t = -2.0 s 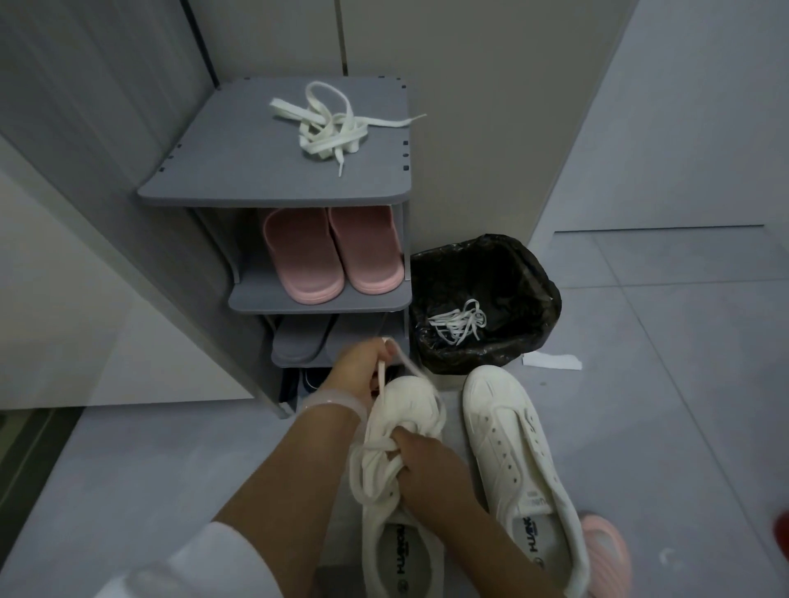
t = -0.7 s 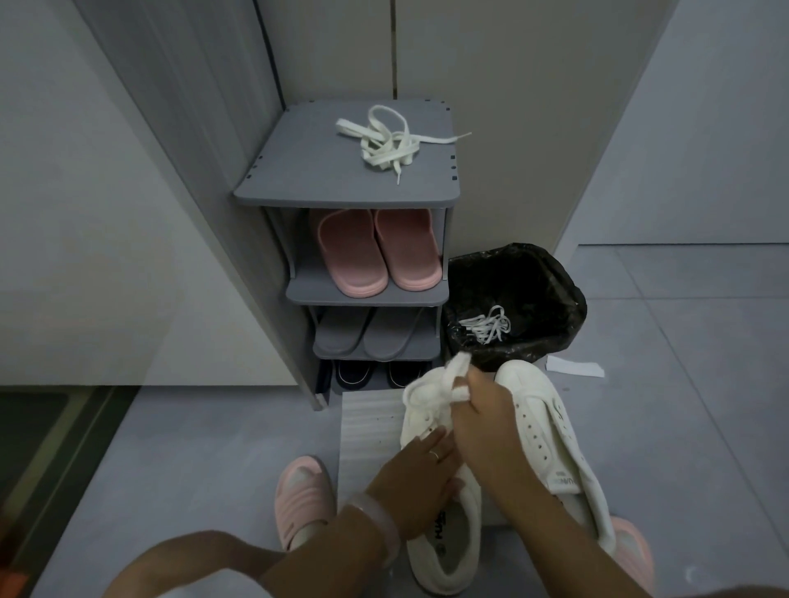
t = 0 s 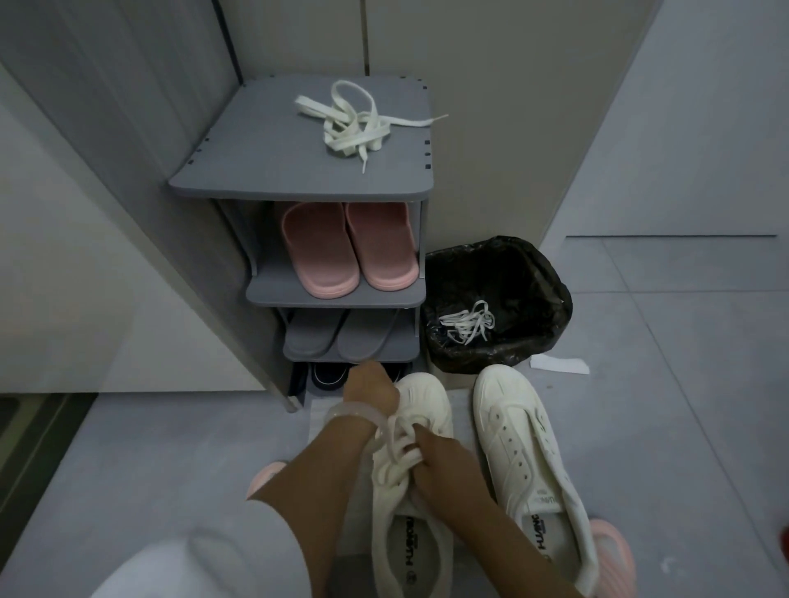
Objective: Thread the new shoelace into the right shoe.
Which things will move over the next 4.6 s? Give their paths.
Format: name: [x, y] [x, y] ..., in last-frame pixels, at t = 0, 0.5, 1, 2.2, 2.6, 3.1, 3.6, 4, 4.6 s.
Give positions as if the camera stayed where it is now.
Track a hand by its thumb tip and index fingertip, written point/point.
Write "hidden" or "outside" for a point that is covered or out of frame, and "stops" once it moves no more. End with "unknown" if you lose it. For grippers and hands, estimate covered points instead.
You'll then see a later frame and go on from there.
white flat shoelace: [398, 446] [409, 427] [429, 426] [435, 498] [433, 482] [447, 516] [440, 517] [440, 517] [427, 528]
white canvas sneaker: [413, 493] [414, 490] [414, 502] [409, 510] [413, 502] stops
left hand: [382, 383]/[385, 397] [429, 388]/[447, 374] [389, 439]/[401, 433] [375, 409]/[391, 405] [405, 410]/[409, 409] [405, 419]/[404, 414] [404, 411]/[408, 414] [403, 407]/[408, 412] [410, 466]/[399, 464]
right hand: [408, 447]/[394, 427] [405, 447]/[396, 426] [436, 426]/[422, 447] [441, 509]/[440, 464] [431, 434]/[450, 423] [438, 423]/[447, 435] [429, 429]/[432, 421] [431, 426]/[436, 421] [418, 437]/[421, 444]

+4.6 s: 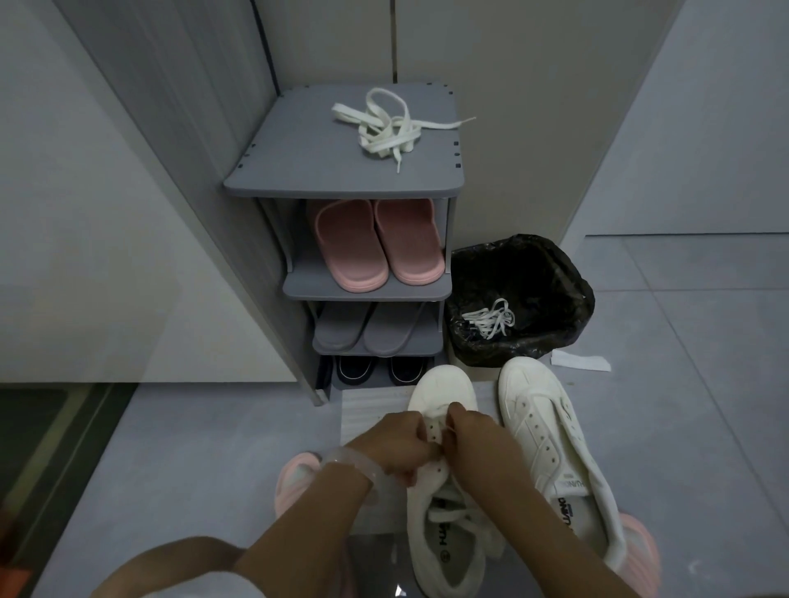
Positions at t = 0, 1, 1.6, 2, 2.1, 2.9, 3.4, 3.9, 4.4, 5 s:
white flat shoelace: [459, 506] [478, 495] [472, 501] [470, 503] [471, 501] [470, 498] [477, 495] [473, 499] [473, 508] [468, 484]
left hand: [441, 449]/[431, 446] [434, 400]/[444, 391] [451, 409]/[446, 411] [453, 425]/[453, 416] [454, 423]/[453, 414] [451, 412]/[461, 408] [454, 426]/[464, 438] [449, 420]/[457, 433] [441, 423]/[446, 436] [436, 435]/[448, 427]
right hand: [448, 422]/[451, 428] [488, 432]/[474, 431] [463, 407]/[459, 406] [470, 462]/[465, 425] [465, 452]/[463, 422] [473, 411]/[473, 394] [476, 409]/[476, 408] [471, 451]/[472, 426] [452, 429]/[475, 422] [462, 523]/[489, 527]

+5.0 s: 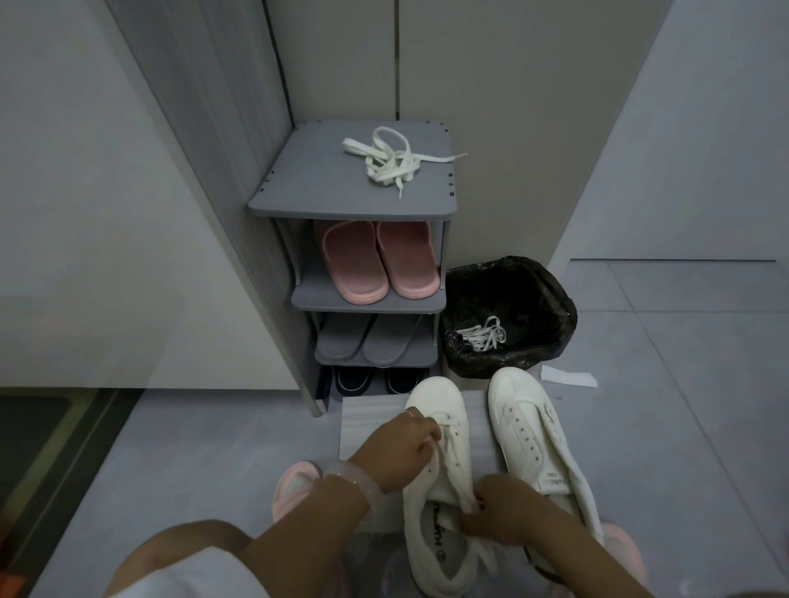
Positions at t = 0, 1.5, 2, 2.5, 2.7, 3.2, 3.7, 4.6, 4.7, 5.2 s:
white flat shoelace: [459, 481] [442, 356] [405, 339] [455, 429] [483, 413] [483, 348] [433, 386] [437, 332] [429, 335] [406, 405]
left hand: [429, 435]/[441, 429] [419, 289]/[447, 315] [364, 261]/[382, 295] [313, 279]/[325, 305] [386, 362]/[385, 374] [440, 356]/[439, 378] [441, 333]/[446, 353] [387, 325]/[394, 318] [410, 327]/[405, 291] [436, 428]/[450, 429]
right hand: [452, 515]/[477, 520] [425, 416]/[412, 389] [482, 334]/[461, 359] [594, 192]/[578, 149] [507, 304]/[482, 279] [587, 279]/[587, 260] [488, 349]/[463, 372] [634, 281]/[634, 282] [592, 298]/[594, 292] [475, 421]/[467, 423]

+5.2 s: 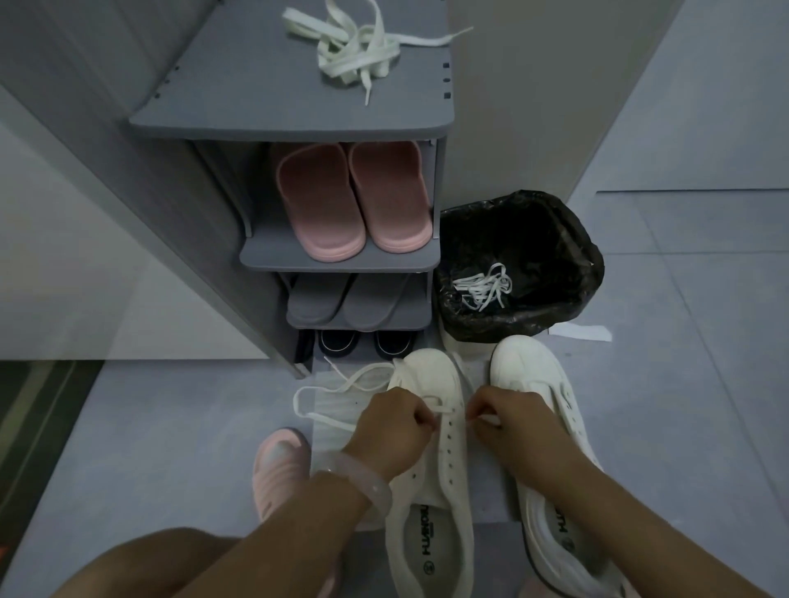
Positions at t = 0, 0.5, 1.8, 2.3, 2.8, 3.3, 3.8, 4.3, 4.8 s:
white flat shoelace: [388, 388] [391, 389] [402, 384] [402, 389] [452, 403] [419, 410] [397, 409] [394, 404] [408, 407]
left hand: [425, 417]/[442, 416] [439, 419]/[457, 412] [363, 329]/[374, 339] [389, 449]/[396, 455] [389, 381]/[381, 398] [415, 392]/[409, 401] [400, 342]/[398, 369] [378, 345]/[387, 367] [415, 421]/[401, 407]
right hand: [473, 409]/[464, 410] [460, 437]/[465, 428] [444, 407]/[448, 394] [452, 369]/[449, 388] [492, 368]/[498, 369] [421, 442]/[420, 375] [418, 446]/[427, 363] [428, 436]/[436, 359] [424, 436]/[439, 359]

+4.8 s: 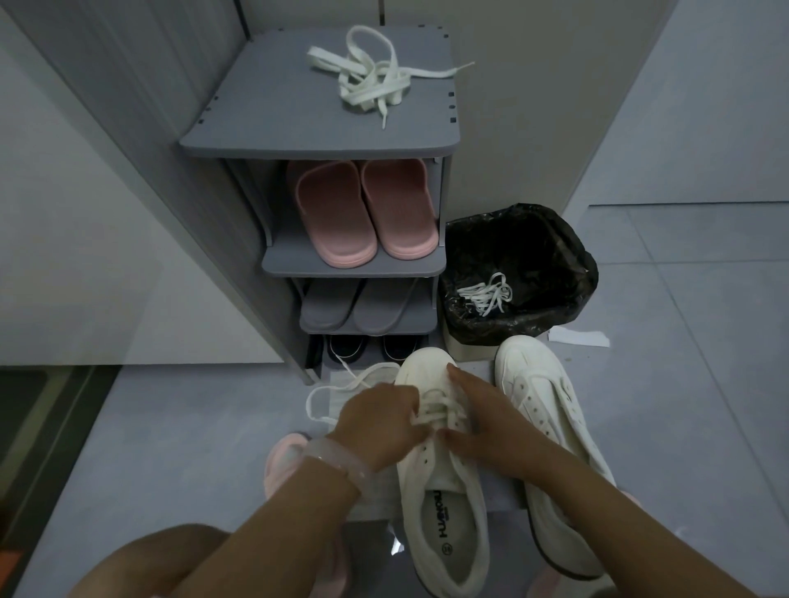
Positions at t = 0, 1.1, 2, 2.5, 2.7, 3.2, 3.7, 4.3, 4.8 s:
white flat shoelace: [419, 401] [435, 405] [486, 389] [445, 413] [446, 413] [487, 355] [480, 370] [427, 400] [425, 398]
left hand: [426, 413]/[412, 402] [421, 429]/[409, 442] [390, 442]/[387, 421] [385, 317]/[393, 320] [442, 361]/[446, 346] [402, 408]/[392, 428] [396, 409]/[399, 418] [413, 416]/[410, 404] [413, 408]/[413, 416]
right hand: [434, 428]/[446, 358] [464, 409]/[455, 403] [565, 265]/[549, 276] [488, 373]/[472, 324] [415, 368]/[412, 361] [600, 239]/[593, 237] [582, 253]/[583, 231] [427, 411]/[419, 405] [419, 408]/[426, 413]

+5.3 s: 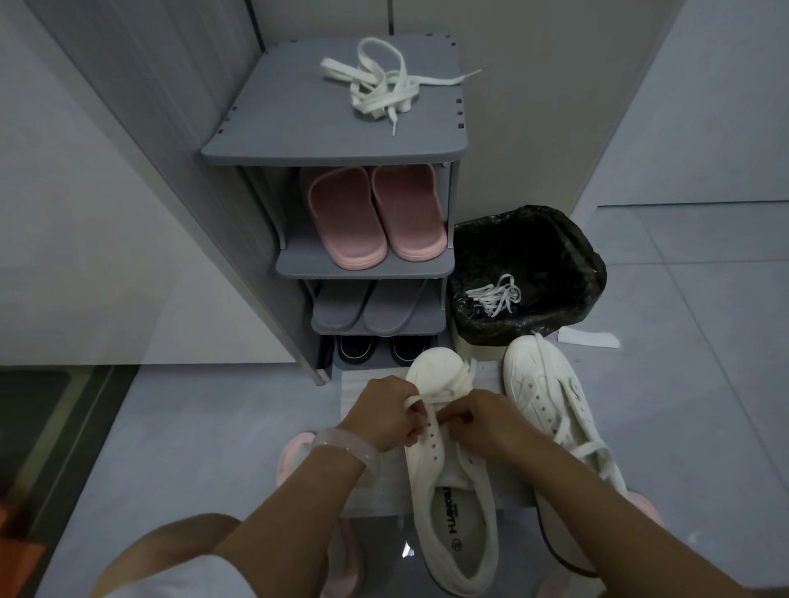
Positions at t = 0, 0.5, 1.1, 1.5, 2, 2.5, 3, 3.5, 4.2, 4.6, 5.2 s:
white flat shoelace: [440, 396] [441, 397] [441, 396] [445, 400] [497, 407] [454, 404] [473, 411] [466, 415] [467, 419] stops
left hand: [416, 414]/[423, 424] [420, 414]/[417, 414] [422, 417]/[424, 422] [445, 434]/[426, 400] [441, 432]/[426, 410] [445, 448]/[428, 408] [443, 417]/[433, 404] [421, 406]/[428, 391] [412, 392]/[414, 396] [424, 400]/[435, 398] [456, 432]/[433, 409]
right hand: [451, 414]/[427, 408] [447, 418]/[425, 407] [433, 419]/[423, 409] [452, 410]/[447, 421] [688, 292]/[695, 280] [468, 406]/[470, 402] [497, 396]/[488, 364] [468, 402]/[482, 416] [472, 401]/[479, 412] [475, 403]/[487, 423] [479, 400]/[489, 419]

